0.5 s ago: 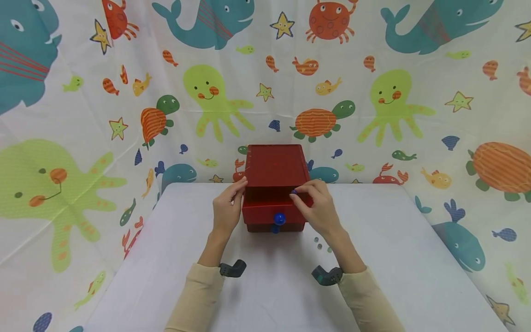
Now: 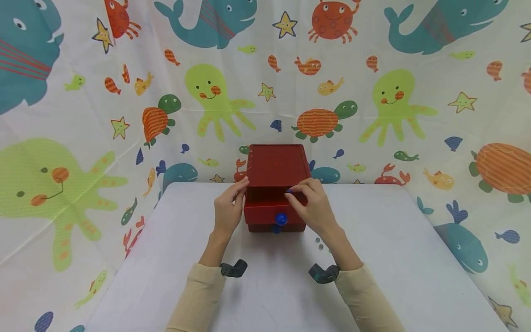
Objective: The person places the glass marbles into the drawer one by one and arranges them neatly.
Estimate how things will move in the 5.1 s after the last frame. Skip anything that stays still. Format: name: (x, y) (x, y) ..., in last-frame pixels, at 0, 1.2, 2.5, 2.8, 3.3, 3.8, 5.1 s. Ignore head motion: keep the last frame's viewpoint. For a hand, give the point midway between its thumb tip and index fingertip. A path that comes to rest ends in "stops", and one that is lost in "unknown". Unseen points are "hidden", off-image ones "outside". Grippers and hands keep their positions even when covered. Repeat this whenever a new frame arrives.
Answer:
right hand: (284, 195) (290, 194) (311, 192) (316, 193) (323, 198) (327, 204) (334, 222)

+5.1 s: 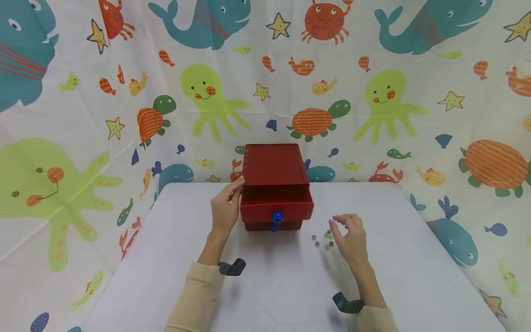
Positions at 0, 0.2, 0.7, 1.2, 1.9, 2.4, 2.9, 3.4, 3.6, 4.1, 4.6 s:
right hand: (328, 221) (329, 226) (331, 231) (332, 235) (331, 239) (329, 241) stops

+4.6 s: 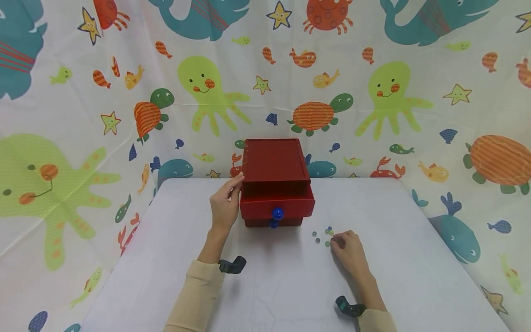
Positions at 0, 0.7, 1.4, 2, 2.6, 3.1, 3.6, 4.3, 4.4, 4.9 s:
dark red glass marble: (333, 239) (332, 236) (332, 232) (332, 229) (333, 226) (332, 222) (332, 220) (332, 214) (331, 214) (325, 207)
right hand: (329, 242) (329, 239) (328, 234) (329, 232) (330, 228) (329, 225) (329, 222) (328, 216) (327, 215) (322, 208)

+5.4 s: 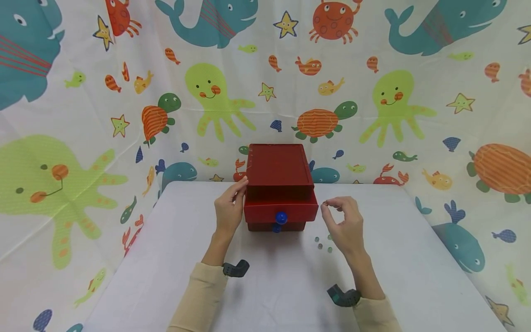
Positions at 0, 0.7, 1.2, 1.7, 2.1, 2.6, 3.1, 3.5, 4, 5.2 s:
dark red glass marble: (324, 204) (310, 196) (300, 194) (292, 190) (289, 189) hidden hidden hidden hidden hidden
right hand: (321, 205) (305, 198) (295, 196) (287, 193) (284, 192) (283, 192) (286, 192) (290, 191) (294, 190) (309, 188)

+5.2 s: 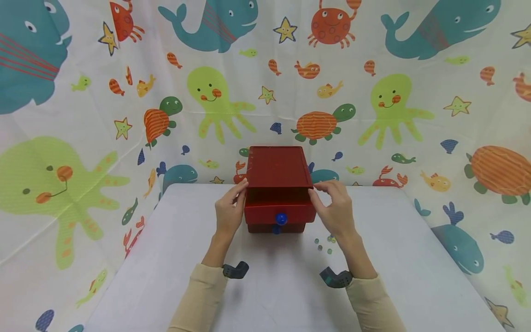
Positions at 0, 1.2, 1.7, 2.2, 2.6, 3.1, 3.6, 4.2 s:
right hand: (308, 189) (322, 193) (328, 199) (329, 206) (329, 211) (329, 217) (329, 226) (330, 233)

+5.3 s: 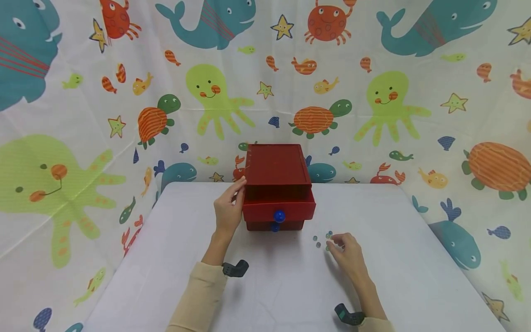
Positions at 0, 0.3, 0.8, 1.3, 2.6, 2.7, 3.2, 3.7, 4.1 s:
green glass marble: (328, 248) (328, 248) hidden hidden hidden hidden (328, 240) stops

